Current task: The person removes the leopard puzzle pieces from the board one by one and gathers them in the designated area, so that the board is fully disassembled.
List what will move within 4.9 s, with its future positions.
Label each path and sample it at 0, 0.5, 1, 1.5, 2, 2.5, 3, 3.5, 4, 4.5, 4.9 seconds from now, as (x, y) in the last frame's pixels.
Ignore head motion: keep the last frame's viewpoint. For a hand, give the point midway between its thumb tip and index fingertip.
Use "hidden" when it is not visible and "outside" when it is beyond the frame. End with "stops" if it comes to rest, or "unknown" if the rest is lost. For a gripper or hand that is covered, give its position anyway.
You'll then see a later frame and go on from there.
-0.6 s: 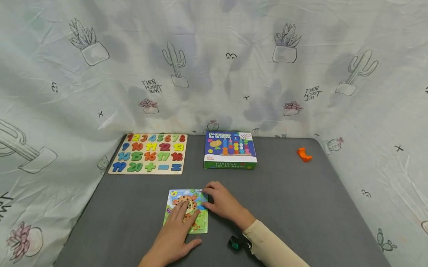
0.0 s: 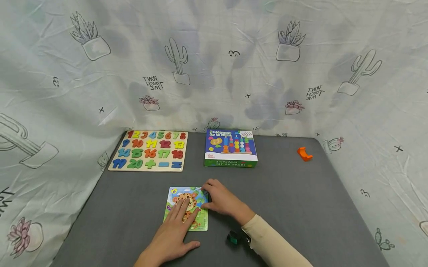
blue sky and tree corner puzzle piece: (201, 193) (201, 193) (199, 195) (200, 194) (217, 187) (243, 181) (254, 185) stops
right hand: (198, 201) (198, 201) (198, 198) (198, 196) (217, 189) (243, 184) (254, 186) (254, 187) (251, 184) (215, 189) (192, 199)

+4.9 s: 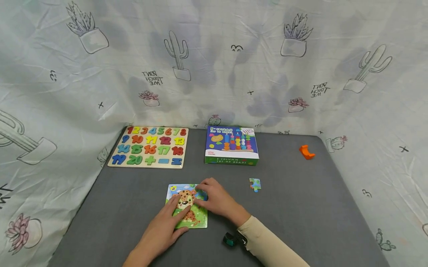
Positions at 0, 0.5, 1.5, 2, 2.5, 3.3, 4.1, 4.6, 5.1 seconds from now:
leopard puzzle board: (187, 205) (184, 202) (179, 194) stops
leopard forehead puzzle piece: (188, 190) (188, 190) (181, 180) (181, 181) (184, 181) (228, 180) (232, 181) stops
left hand: (188, 219) (185, 216) (177, 207) stops
right hand: (192, 197) (187, 195) (183, 185) (183, 185) (187, 182) (233, 181) (239, 179) (236, 183) (234, 183)

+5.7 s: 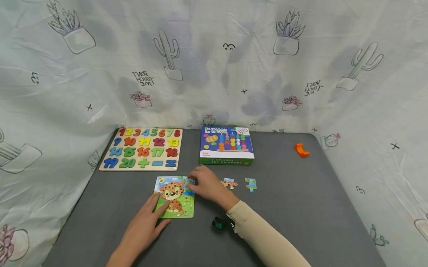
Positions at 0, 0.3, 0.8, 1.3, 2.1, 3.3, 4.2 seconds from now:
corner puzzle piece with yellow logo: (163, 182) (163, 182) (163, 182) (162, 182) (173, 181) (203, 181) (203, 184)
right hand: (184, 184) (168, 189) (163, 193) (161, 186) (171, 183) (202, 183) (193, 190)

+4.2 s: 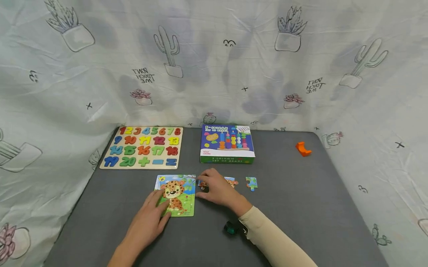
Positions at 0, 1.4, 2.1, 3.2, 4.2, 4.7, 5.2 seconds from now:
blue and green edge puzzle piece: (188, 194) (188, 194) (188, 193) (216, 192) (249, 197) (255, 200) (254, 200)
left hand: (168, 210) (177, 217) unknown
right hand: (193, 189) (184, 197) (185, 194) (217, 195) (252, 198) (257, 203) (257, 202)

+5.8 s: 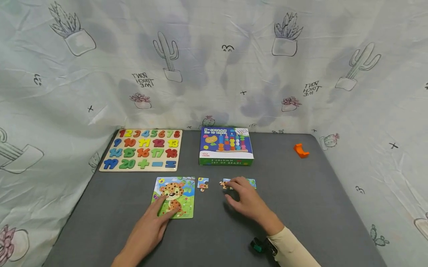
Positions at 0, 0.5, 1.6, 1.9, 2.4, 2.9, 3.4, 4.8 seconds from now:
leopard face center puzzle piece: (173, 195) (173, 195) (173, 195) (173, 195) (182, 194) (212, 193) (228, 198) hidden
right hand: (223, 193) (180, 196) (172, 199) (172, 198) (183, 198) (212, 195) (229, 201) (206, 197)

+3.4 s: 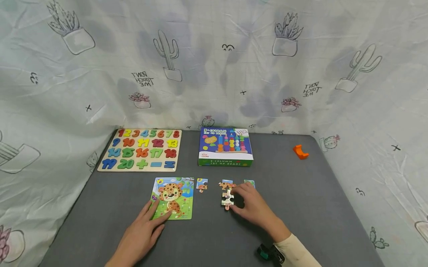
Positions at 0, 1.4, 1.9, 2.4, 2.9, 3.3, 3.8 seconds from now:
right hand: (228, 202) (205, 197) (169, 200) (166, 203) (166, 202) (166, 201) (160, 195)

